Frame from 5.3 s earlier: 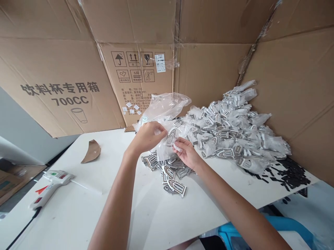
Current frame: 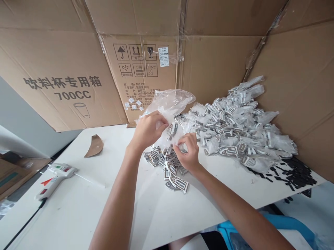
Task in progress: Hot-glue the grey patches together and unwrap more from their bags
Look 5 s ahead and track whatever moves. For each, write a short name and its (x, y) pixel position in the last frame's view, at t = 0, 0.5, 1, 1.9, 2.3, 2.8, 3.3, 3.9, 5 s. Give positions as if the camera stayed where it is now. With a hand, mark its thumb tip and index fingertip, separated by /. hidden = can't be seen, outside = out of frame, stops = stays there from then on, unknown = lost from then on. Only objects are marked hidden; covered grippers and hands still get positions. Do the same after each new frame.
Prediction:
bunch of clear plastic bags: (165, 135) (168, 133) (168, 129) (162, 132) (165, 132) (167, 140) (169, 142) (166, 143) (166, 142)
grey arch-shaped patch: hidden hidden hidden (184, 137) (176, 146) (184, 137) (177, 136) (178, 133) (168, 137)
left hand: (166, 124)/(168, 127) (159, 121)/(161, 124) (156, 121)/(155, 122) (151, 125)/(157, 126) (159, 127)/(163, 126) (175, 133)/(179, 134) (178, 136)/(176, 135) (176, 135)/(172, 136) (166, 131)/(163, 137)
right hand: (177, 143)/(178, 148) (187, 135)/(187, 137) unknown

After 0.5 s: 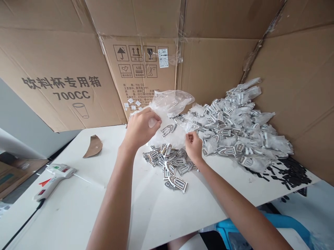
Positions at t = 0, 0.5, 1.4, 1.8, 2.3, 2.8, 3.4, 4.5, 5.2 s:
bunch of clear plastic bags: (167, 133) (167, 129) (161, 132) (164, 132) (166, 140) (168, 142) (165, 143) (165, 142) (167, 135)
grey arch-shaped patch: hidden hidden (183, 137) (175, 147) (182, 138) (176, 136) (177, 133) (167, 137) (170, 135)
left hand: (158, 122)/(160, 124) (155, 121)/(155, 123) (150, 125)/(156, 126) (158, 127)/(162, 126) (174, 133)/(178, 134) (177, 136)/(175, 135) (175, 135)/(172, 136) (165, 131)/(163, 137) (161, 123)/(160, 128)

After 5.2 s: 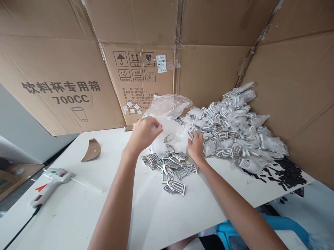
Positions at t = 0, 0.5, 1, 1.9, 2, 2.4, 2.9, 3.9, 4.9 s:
bunch of clear plastic bags: (166, 138) (166, 139) (164, 136) (164, 149) (164, 150) (163, 151) (162, 152) (166, 150) (168, 145)
grey arch-shaped patch: (191, 135) (189, 133) (174, 142) (174, 140) (173, 140) (172, 142) (168, 140) (178, 140) (169, 140)
left hand: (160, 126)/(159, 131) (158, 132)/(159, 133) (161, 129)/(167, 131) (172, 138)/(171, 140) (172, 138)/(170, 140) (169, 138)/(167, 140) (163, 136)/(167, 139) (177, 143)/(172, 145) (164, 133)/(164, 137)
right hand: (190, 139)/(190, 133) (186, 135)/(189, 129) (174, 141)/(174, 134) (179, 139)/(181, 141) (178, 140)/(180, 141) (176, 141)/(181, 143) (171, 144)/(174, 140) (182, 141)/(186, 142) (189, 138)/(186, 138)

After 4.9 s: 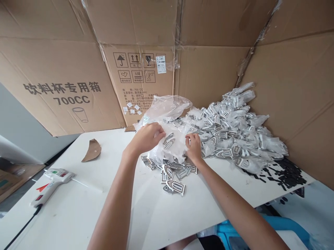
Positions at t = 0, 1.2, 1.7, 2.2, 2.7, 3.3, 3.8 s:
bunch of clear plastic bags: (167, 146) (165, 150) (163, 140) (163, 133) (161, 133) (163, 134) (155, 177)
left hand: (164, 133)/(163, 138) (164, 134)/(162, 137) (160, 126)/(162, 129) (160, 124)/(163, 128) (158, 124)/(160, 126) (152, 118)/(155, 122) (144, 160)/(141, 152)
right hand: (188, 138)/(185, 138) (183, 139)/(182, 136) (186, 141)/(185, 137) (185, 140)/(185, 137) (185, 141)/(184, 139) (198, 140)/(194, 131) (157, 205)/(173, 170)

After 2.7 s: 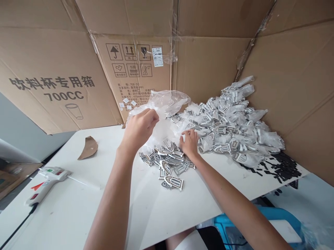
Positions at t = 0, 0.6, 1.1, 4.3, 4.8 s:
bunch of clear plastic bags: (158, 129) (159, 129) (151, 173) hidden hidden
left hand: (154, 119)/(157, 122) (147, 112)/(151, 117) (140, 157)/(137, 149) unknown
right hand: (182, 137)/(182, 135) (195, 135)/(192, 126) (155, 201)/(170, 166) (251, 211)/(229, 203) (229, 155)/(244, 143)

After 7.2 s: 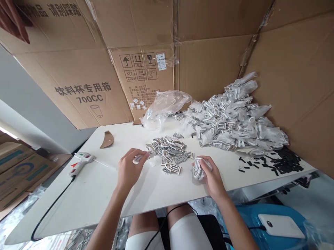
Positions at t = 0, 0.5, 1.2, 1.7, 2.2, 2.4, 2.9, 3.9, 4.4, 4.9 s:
grey arch-shaped patch: (140, 158) (145, 156) (149, 160) (152, 163) (152, 163) (152, 163) hidden hidden hidden hidden
grey arch-shaped patch: (198, 169) (197, 170) (197, 166) (190, 172) (170, 160) (152, 154) (146, 163) (145, 161) stops
grey arch-shaped patch: hidden hidden hidden hidden hidden hidden (218, 144) (218, 144) (220, 141) (205, 153)
left hand: (147, 154)/(146, 157) (153, 151)/(152, 153) (161, 157)/(166, 159) (193, 176)/(193, 172) (171, 161)/(167, 162) (154, 155)/(150, 156) (144, 158)/(143, 164) (141, 157)/(142, 158) (141, 155)/(141, 160) (138, 156)/(139, 157)
right hand: (201, 160)/(198, 160) (199, 160)/(196, 161) (203, 159)/(197, 158) (196, 169)/(194, 164) (198, 161)/(194, 163) (200, 159)/(197, 159) (216, 153)/(216, 150) (215, 154)/(215, 152) (217, 154)/(215, 146) (204, 154)/(207, 149)

